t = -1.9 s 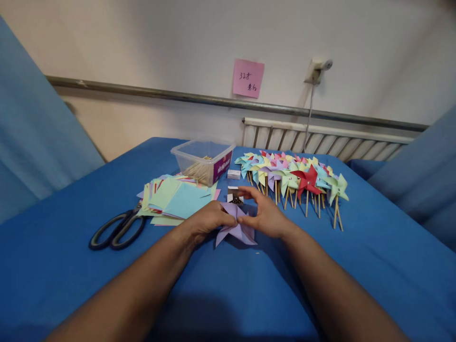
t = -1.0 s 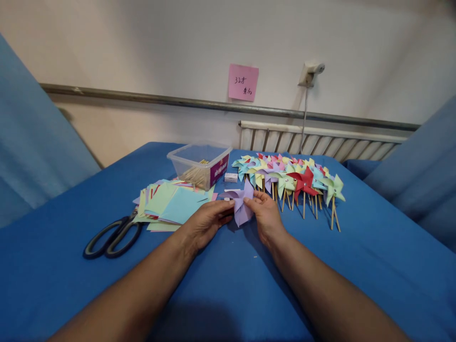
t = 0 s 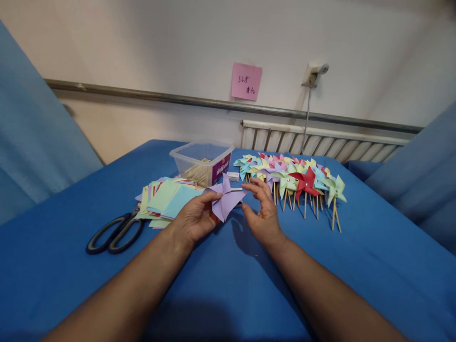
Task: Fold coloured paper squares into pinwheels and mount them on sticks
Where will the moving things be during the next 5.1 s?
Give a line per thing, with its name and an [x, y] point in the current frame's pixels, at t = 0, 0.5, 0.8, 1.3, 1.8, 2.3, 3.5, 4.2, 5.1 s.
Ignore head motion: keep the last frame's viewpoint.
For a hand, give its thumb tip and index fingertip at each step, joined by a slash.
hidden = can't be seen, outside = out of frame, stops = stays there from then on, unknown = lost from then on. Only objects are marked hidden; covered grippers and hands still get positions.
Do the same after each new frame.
purple paper pinwheel: [226, 197] [228, 201] [229, 201] [233, 204] [235, 205] [235, 205] [235, 208] [242, 201] [240, 205]
left hand: [225, 196]/[227, 187] [228, 200]/[229, 192] [231, 202]/[230, 197] [236, 207]/[235, 203] [237, 209]/[234, 207] [237, 209]/[236, 207] [235, 210]/[236, 207] [235, 198]/[239, 202] [242, 210]/[237, 211]
right hand: [246, 205]/[243, 187] [235, 216]/[228, 208] [235, 208]/[234, 211] [237, 209]/[240, 215] [239, 211]/[242, 217] [238, 212]/[243, 217] [239, 206]/[245, 196] [243, 200]/[248, 194] [240, 204]/[244, 197]

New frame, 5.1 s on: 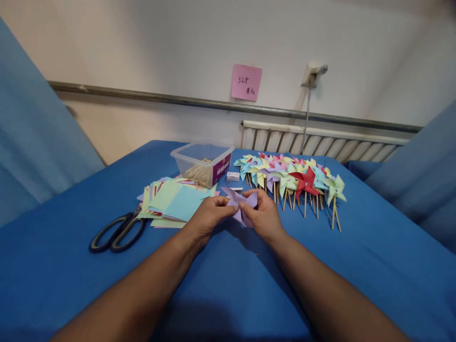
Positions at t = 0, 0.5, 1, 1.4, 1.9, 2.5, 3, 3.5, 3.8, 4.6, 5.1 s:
purple paper pinwheel: [240, 204] [239, 206] [225, 193] [219, 190] [220, 190] [220, 189] [218, 188] [219, 189] [221, 189] [223, 190] [226, 191]
small metal pin: hidden hidden hidden hidden hidden hidden [239, 196] [239, 219] [238, 219] [241, 216] [247, 201]
left hand: [242, 209]/[237, 210] [240, 210]/[234, 214] [225, 195]/[218, 200] [217, 191]/[210, 194] [218, 193]/[209, 196] [219, 193]/[210, 197] [216, 191]/[209, 194] [218, 191]/[212, 194] [219, 192]/[211, 195] [222, 193]/[212, 198] [225, 194]/[216, 200]
right hand: [240, 203]/[244, 196] [237, 203]/[244, 198] [247, 195]/[246, 196] [237, 201]/[234, 201] [240, 202]/[236, 200] [240, 201]/[237, 200] [239, 197]/[239, 203] [247, 218]/[241, 216] [242, 218]/[239, 220] [246, 217]/[243, 219] [249, 204]/[247, 206]

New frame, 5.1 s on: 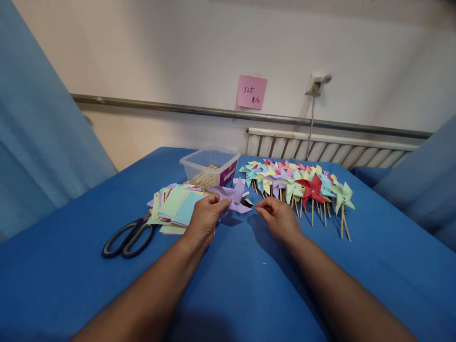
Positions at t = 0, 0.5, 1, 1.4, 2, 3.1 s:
purple paper pinwheel: [234, 198] [243, 203] [244, 204] stops
left hand: [234, 200]/[225, 206] [246, 207]/[236, 216] [247, 208]/[240, 215] [248, 208]/[240, 215] [247, 210]/[246, 212] [249, 213]/[251, 207]

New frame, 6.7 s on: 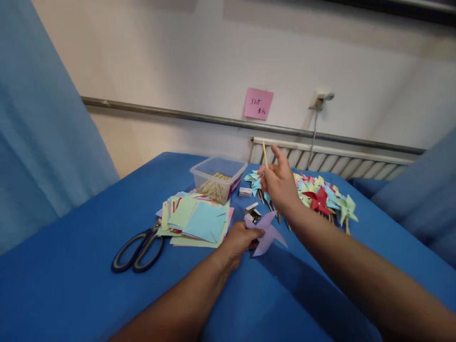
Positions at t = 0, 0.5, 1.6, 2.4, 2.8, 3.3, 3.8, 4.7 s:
purple paper pinwheel: [266, 233] [257, 216] [261, 220] [262, 221] [261, 222] [264, 224] stops
wooden stick: [266, 162] [275, 249] [282, 257] [284, 258] [282, 249] [282, 254] stops
left hand: [267, 233]/[264, 231] [259, 216]/[253, 221] [264, 221]/[258, 228] [264, 222]/[258, 227] [264, 224]/[260, 229] [270, 227]/[264, 229] stops
right hand: [263, 166]/[269, 147] [270, 234]/[264, 238] [272, 236]/[268, 243] [275, 233]/[269, 243] [278, 241]/[276, 249] [270, 233]/[273, 241] stops

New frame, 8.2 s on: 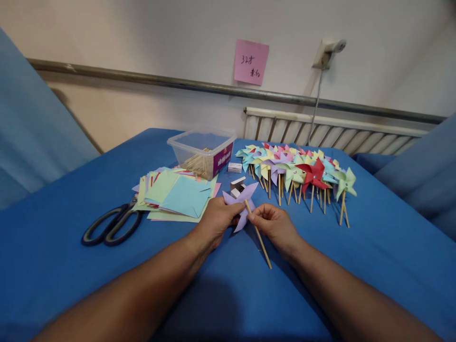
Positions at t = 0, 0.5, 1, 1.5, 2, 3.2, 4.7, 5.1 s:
wooden stick: [258, 234] [259, 233] [257, 234] [256, 235] [255, 235] [260, 207] [251, 236] [251, 234]
right hand: [247, 214]/[254, 220] [247, 213]/[255, 220] [247, 213]/[255, 220] [247, 213]/[253, 222] [247, 212]/[250, 221] [268, 201]/[270, 201] [248, 216]/[243, 227] [247, 216]/[244, 226]

